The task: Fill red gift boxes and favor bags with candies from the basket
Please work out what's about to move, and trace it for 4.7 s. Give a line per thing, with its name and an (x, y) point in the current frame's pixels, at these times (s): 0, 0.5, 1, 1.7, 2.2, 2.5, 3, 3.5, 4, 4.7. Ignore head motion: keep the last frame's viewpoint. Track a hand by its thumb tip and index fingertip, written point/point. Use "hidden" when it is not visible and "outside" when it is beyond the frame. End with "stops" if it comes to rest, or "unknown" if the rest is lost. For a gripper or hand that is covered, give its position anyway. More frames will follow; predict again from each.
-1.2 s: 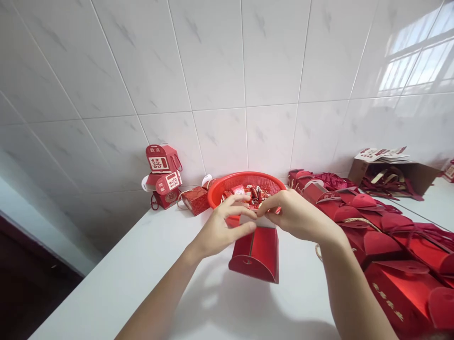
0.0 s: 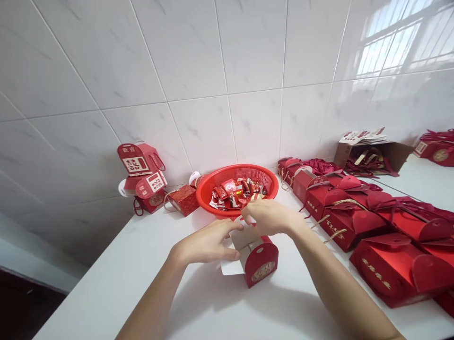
handful of red and gold wrapped candies: hidden hidden hidden hidden hidden (238, 180) (251, 169) (255, 169) (253, 170) (257, 171)
left hand: (239, 255)/(248, 233) (236, 266)/(236, 243) (228, 208)/(230, 209) (226, 200)/(227, 193) (222, 183)/(231, 180) (233, 180)/(237, 178) (237, 202)/(232, 201) (229, 187)/(234, 182) (244, 200)/(245, 198) (241, 178)/(238, 184)
right hand: (259, 230)/(249, 227) (263, 237)/(266, 225) (248, 193)/(248, 195) (244, 202)/(247, 197) (239, 185)/(243, 186) (239, 178)/(244, 177) (251, 179)/(253, 170) (255, 168)/(257, 168) stops

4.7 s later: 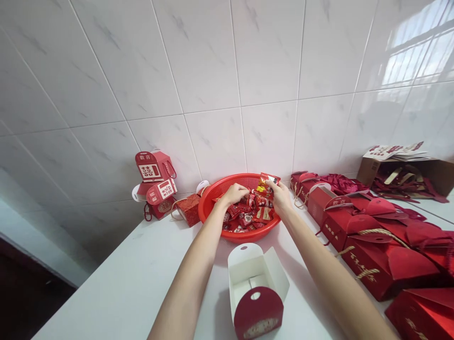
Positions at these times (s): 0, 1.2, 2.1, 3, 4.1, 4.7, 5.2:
red gift box with round gold emblem: (255, 293) (255, 293) (255, 293) (259, 315) outside (253, 333) (256, 322)
handful of red and gold wrapped candies: (267, 184) (271, 185) (261, 195) (248, 275) (248, 275) hidden hidden
right hand: (265, 181)/(267, 181) (261, 184)/(269, 181) (252, 226)/(254, 215) (234, 263)/(234, 255) (261, 334)/(269, 320) (262, 305)/(258, 286) (305, 285)/(298, 268)

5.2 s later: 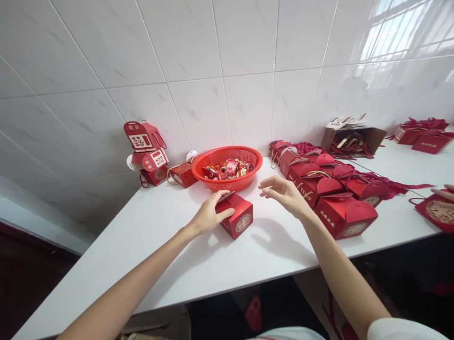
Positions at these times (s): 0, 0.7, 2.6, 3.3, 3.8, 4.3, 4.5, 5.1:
red gift box with cream label and cord handles: (143, 137) (143, 137) (143, 137) (143, 138) (158, 150) (179, 168) (190, 177) (219, 204)
left hand: (234, 208)/(232, 193) (235, 208)/(238, 200) (209, 198)/(213, 193) (152, 144)/(146, 132) unknown
right hand: (261, 190)/(260, 187) (229, 222)/(233, 198) (316, 197)/(326, 185) (257, 187)/(254, 188) unknown

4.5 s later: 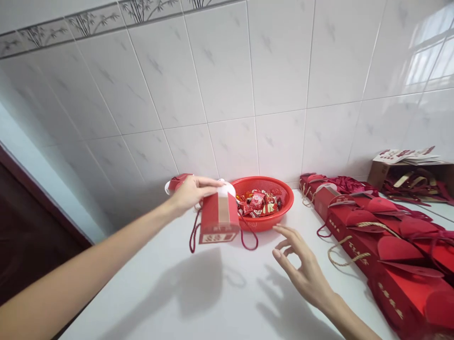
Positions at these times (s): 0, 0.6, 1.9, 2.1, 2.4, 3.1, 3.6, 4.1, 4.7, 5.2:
red gift box with cream label and cord handles: (219, 215) (247, 257) (254, 266) stops
left hand: (220, 189)/(221, 185) (233, 245)/(246, 222) unknown
right hand: (277, 250)/(272, 229) (254, 258)/(247, 243) (268, 257)/(262, 236) (273, 250)/(268, 235) (278, 242)/(273, 235) (281, 233)/(277, 230) (280, 232)/(277, 229) (287, 222)/(279, 223) (290, 218)/(287, 222) (290, 221)/(287, 223)

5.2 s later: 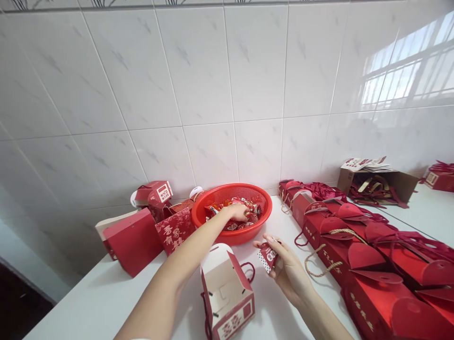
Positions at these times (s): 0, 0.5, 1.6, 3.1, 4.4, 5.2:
red gift box with cream label and cord handles: (227, 296) (227, 296) (227, 296) (227, 296) (227, 296) (233, 316)
handful of red and white wrapped candies: (267, 256) (268, 253) (268, 253) (273, 258) (272, 261) (227, 293)
left hand: (246, 223)/(248, 219) (241, 212)/(246, 209) (241, 216)/(246, 214) (219, 236)/(221, 234) (225, 256)/(233, 257) (193, 304)/(216, 268)
right hand: (265, 236)/(264, 237) (268, 234)/(263, 238) (267, 237)/(264, 239) (268, 235)/(265, 240) (265, 239)/(265, 244) (216, 281)/(216, 279)

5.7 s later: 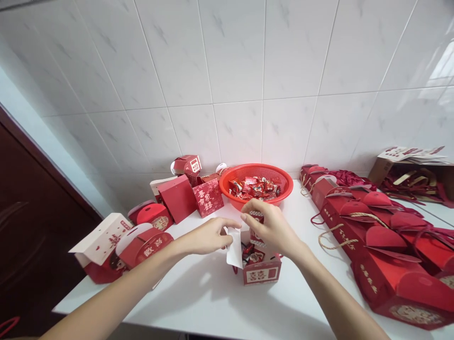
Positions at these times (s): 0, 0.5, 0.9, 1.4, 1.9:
handful of red and white wrapped candies: (255, 241) (257, 254) hidden hidden hidden
left hand: (228, 242)/(242, 227) (229, 242)/(241, 227) (253, 257)/(258, 229) (257, 243)/(255, 227) (250, 245)/(255, 224)
right hand: (246, 215)/(244, 219) (265, 240)/(263, 231) (264, 266)/(263, 247) (264, 246)/(266, 238) (266, 240)/(269, 222)

